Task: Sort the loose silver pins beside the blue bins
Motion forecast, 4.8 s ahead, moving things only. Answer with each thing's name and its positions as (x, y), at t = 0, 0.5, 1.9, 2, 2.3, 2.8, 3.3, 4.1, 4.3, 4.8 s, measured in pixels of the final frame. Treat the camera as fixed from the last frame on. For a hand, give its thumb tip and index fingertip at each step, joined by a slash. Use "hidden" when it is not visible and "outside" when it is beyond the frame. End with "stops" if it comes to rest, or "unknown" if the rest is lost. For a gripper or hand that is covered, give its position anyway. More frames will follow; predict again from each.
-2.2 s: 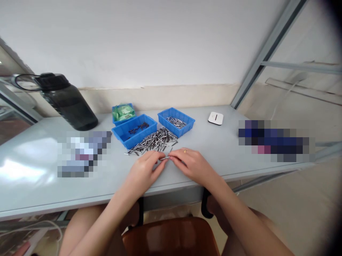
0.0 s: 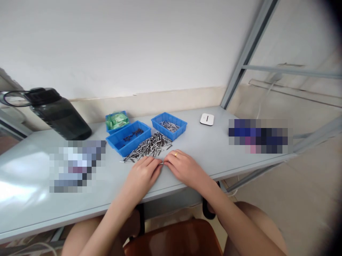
left hand: (160, 166)/(161, 167) (159, 165)/(161, 162) (160, 164)/(160, 165) (160, 163)/(159, 165) (161, 164)/(159, 166) (162, 164)/(161, 166) (158, 162)/(161, 161) (161, 163)/(160, 161) stops
right hand: (166, 163)/(166, 166) (168, 162)/(166, 165) (169, 157)/(166, 162) (168, 158)/(168, 164) (166, 163)/(164, 166) (164, 161)/(163, 165) (162, 158)/(160, 160) (162, 158)/(161, 160) (162, 159)/(160, 161) (161, 161)/(158, 163)

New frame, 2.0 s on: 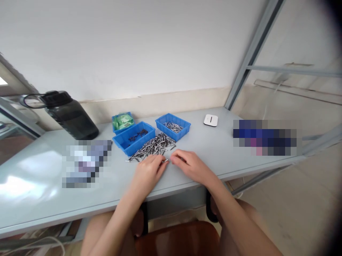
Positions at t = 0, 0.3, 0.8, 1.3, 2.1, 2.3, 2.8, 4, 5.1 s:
right hand: (172, 157)/(172, 164) (170, 163)/(169, 165) (168, 160)/(167, 165) (166, 157)/(164, 160) (167, 157)/(165, 160) (166, 159)/(164, 161) (165, 161)/(162, 163) (167, 157)/(165, 159) (167, 158)/(166, 160)

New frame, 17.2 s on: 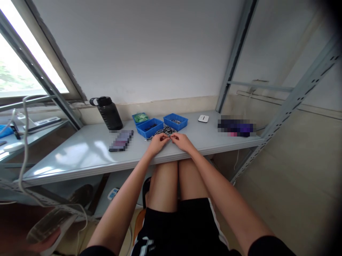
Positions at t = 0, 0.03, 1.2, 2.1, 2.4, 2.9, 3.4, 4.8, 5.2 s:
right hand: (171, 138)/(169, 139) (171, 138)/(169, 139) (171, 139)/(169, 141) (169, 138)/(169, 139) (171, 136)/(171, 141) (170, 137)/(170, 143) (170, 137)/(171, 141) (173, 134)/(172, 137) (176, 129)/(175, 131)

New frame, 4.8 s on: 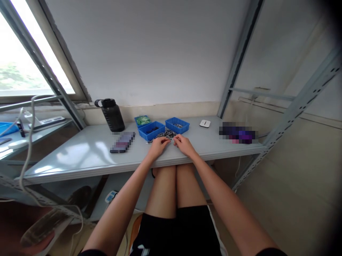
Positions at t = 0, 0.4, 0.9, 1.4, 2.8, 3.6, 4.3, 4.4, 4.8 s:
right hand: (174, 138)/(174, 141) (178, 133)/(177, 135) (181, 137)/(179, 134) (180, 139)/(177, 137) (174, 143)/(172, 143) (176, 139)/(175, 141) (172, 143)/(172, 145) stops

